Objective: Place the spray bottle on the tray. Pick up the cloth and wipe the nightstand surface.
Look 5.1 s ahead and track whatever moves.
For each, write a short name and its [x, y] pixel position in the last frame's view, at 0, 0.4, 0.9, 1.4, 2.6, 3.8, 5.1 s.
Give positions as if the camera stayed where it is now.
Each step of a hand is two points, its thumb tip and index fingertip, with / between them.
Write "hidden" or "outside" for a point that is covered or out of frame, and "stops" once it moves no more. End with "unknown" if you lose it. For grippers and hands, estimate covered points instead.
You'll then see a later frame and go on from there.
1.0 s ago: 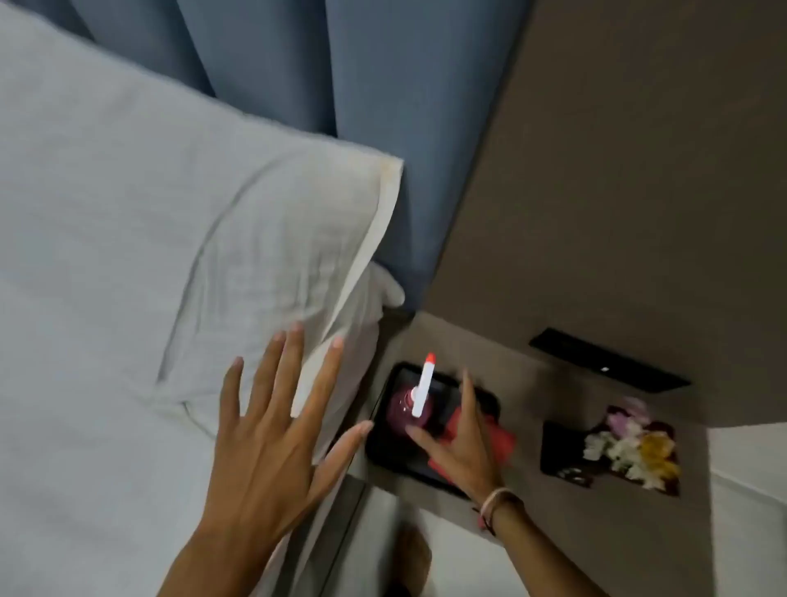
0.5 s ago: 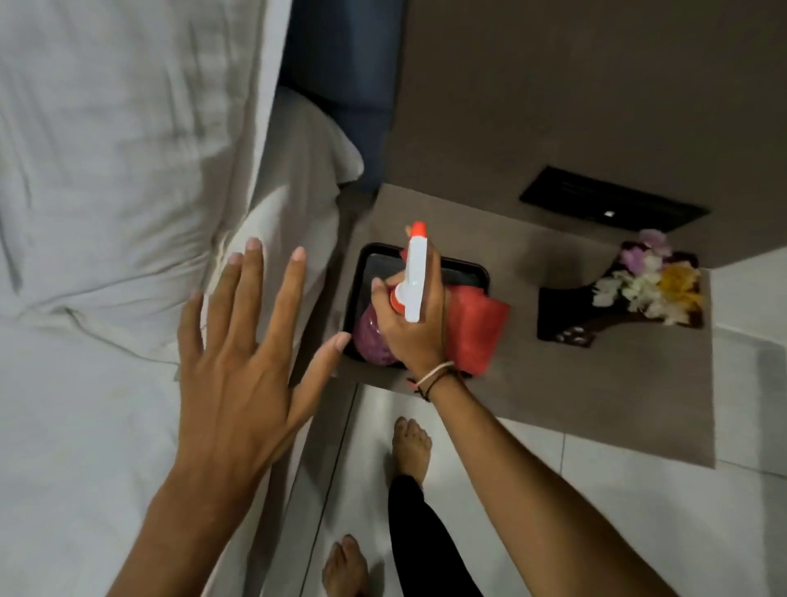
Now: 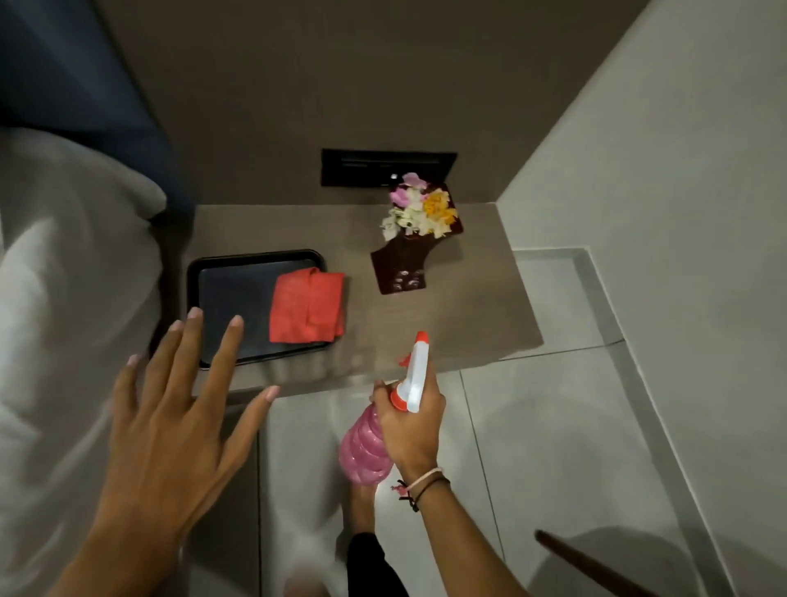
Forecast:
pink spray bottle with white and red nozzle: [379, 428] [367, 436] [238, 306] [221, 303] stops
folded red cloth: [307, 306] [307, 306] [307, 306] [307, 306] [367, 325] [431, 285] [435, 293]
left hand: [263, 399]/[228, 321] [246, 389]/[209, 318] [125, 346]/[67, 299] [152, 350]/[112, 326] [321, 357]/[345, 330] [454, 230]/[464, 194] [452, 230]/[461, 196]
right hand: [377, 383]/[393, 365] [348, 387]/[367, 370] [198, 264]/[222, 226] [200, 305]/[223, 240] [367, 326]/[371, 320] [400, 277]/[440, 261] [409, 289]/[445, 275]

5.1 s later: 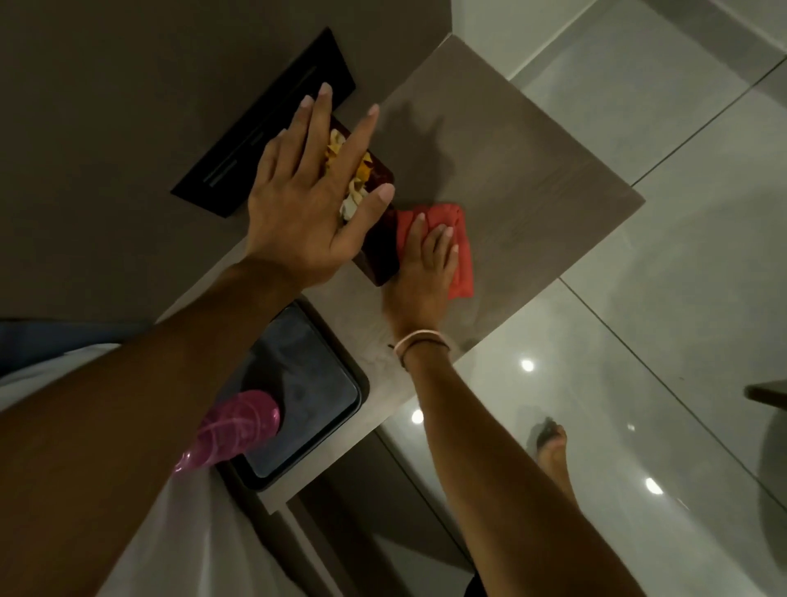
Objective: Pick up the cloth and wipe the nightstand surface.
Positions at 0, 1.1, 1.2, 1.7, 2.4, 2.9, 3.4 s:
folded red cloth: [439, 246] [383, 335] [354, 322] [423, 284] [402, 326] [459, 382] [320, 394]
left hand: [379, 183]/[361, 110] [381, 182]/[362, 106] [380, 182]/[362, 106] [381, 181]/[365, 109] [384, 180]/[365, 109] [379, 193]/[354, 113] [312, 410]/[316, 404]
right hand: [404, 265]/[438, 214] [400, 332]/[396, 314] [380, 317]/[371, 302] [439, 300]/[442, 269] [409, 334]/[389, 306] [475, 386]/[467, 351] [342, 365]/[338, 353]

